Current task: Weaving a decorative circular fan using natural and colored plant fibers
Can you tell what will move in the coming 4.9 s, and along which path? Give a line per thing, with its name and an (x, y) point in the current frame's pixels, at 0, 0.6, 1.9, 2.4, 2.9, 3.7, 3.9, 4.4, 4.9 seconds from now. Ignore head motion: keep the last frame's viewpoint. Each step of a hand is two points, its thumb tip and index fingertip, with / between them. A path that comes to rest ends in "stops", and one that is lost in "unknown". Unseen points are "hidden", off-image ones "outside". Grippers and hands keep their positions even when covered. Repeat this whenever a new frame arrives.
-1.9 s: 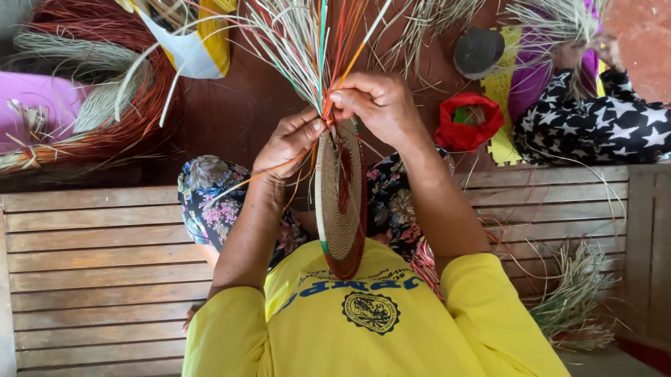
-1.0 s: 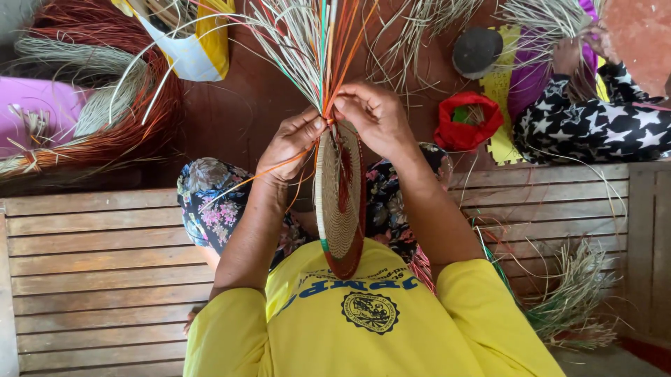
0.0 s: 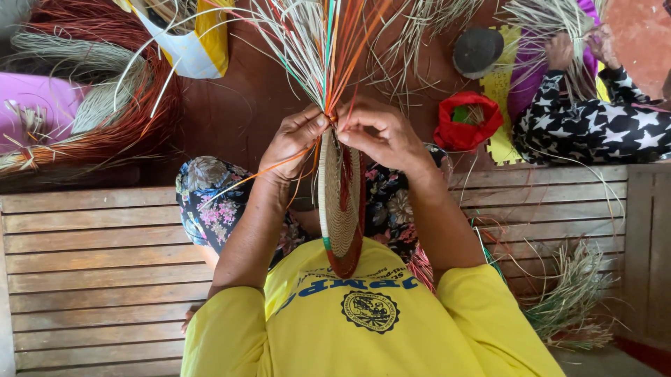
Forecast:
woven circular fan with loose fiber ends: (340, 195) (345, 194) (355, 191) (357, 192) (349, 191) (348, 197) stops
left hand: (328, 119)/(338, 105) (337, 117)/(349, 113) (352, 118)/(362, 119) (352, 117)/(363, 110) (344, 119)/(354, 100) (340, 123)/(349, 108) (339, 123)/(347, 106) (337, 124)/(346, 107) (341, 123)/(354, 115)
right hand: (338, 135)/(334, 128) (348, 117)/(345, 104) (373, 97)/(361, 95) (349, 102)/(347, 91) (364, 95)/(360, 100) (351, 119)/(337, 116) (352, 117)/(339, 116) (358, 123)/(340, 116) (347, 116)/(348, 117)

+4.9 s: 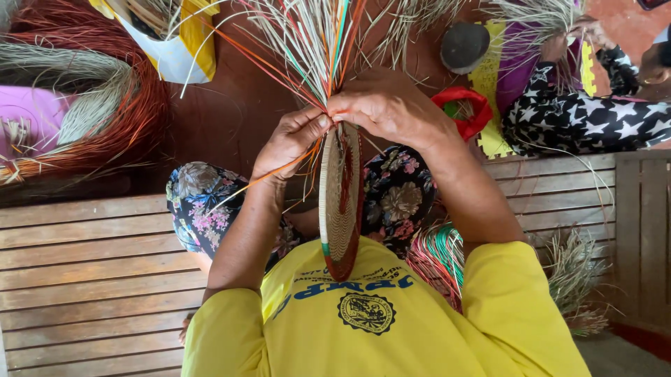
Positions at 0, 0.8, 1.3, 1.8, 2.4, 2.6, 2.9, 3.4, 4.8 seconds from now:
left hand: (329, 121)/(341, 113) (331, 128)/(343, 115) (339, 127)/(351, 118) (346, 123)/(352, 124) (335, 123)/(338, 130) (335, 121)/(339, 126) (338, 120)/(344, 123) (343, 120)/(351, 114) (331, 118)/(347, 109)
right hand: (334, 114)/(334, 115) (348, 154)/(338, 156) (344, 97)/(344, 92) (318, 90)/(313, 87) (347, 109)/(349, 97) (350, 110)/(343, 109) (356, 108)/(342, 108) (357, 108)/(350, 108) (414, 84)/(412, 54)

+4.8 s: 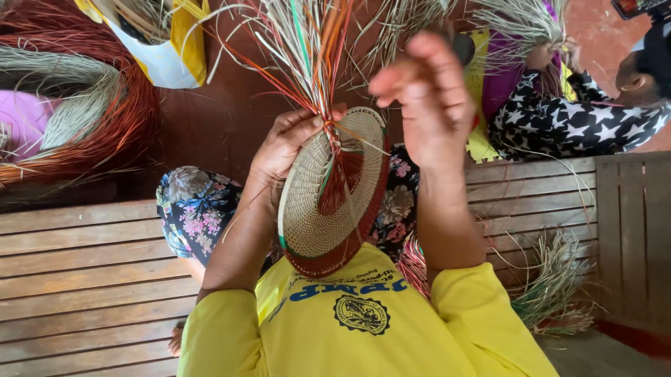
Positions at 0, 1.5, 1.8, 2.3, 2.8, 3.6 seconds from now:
woven circular fan with loose fiber ends: (333, 191) (332, 191) (336, 188) (339, 182) (333, 173) (314, 186)
left hand: (324, 121)/(339, 112) (328, 123)/(333, 121) (334, 121)/(339, 117) (324, 123)/(331, 114) (311, 125)/(318, 115) (313, 133)/(319, 125)
right hand: (405, 87)/(403, 58) (336, 120)/(329, 121) (328, 110)/(322, 112) (329, 145)/(319, 140) (318, 156)/(308, 148) (314, 112)/(309, 108)

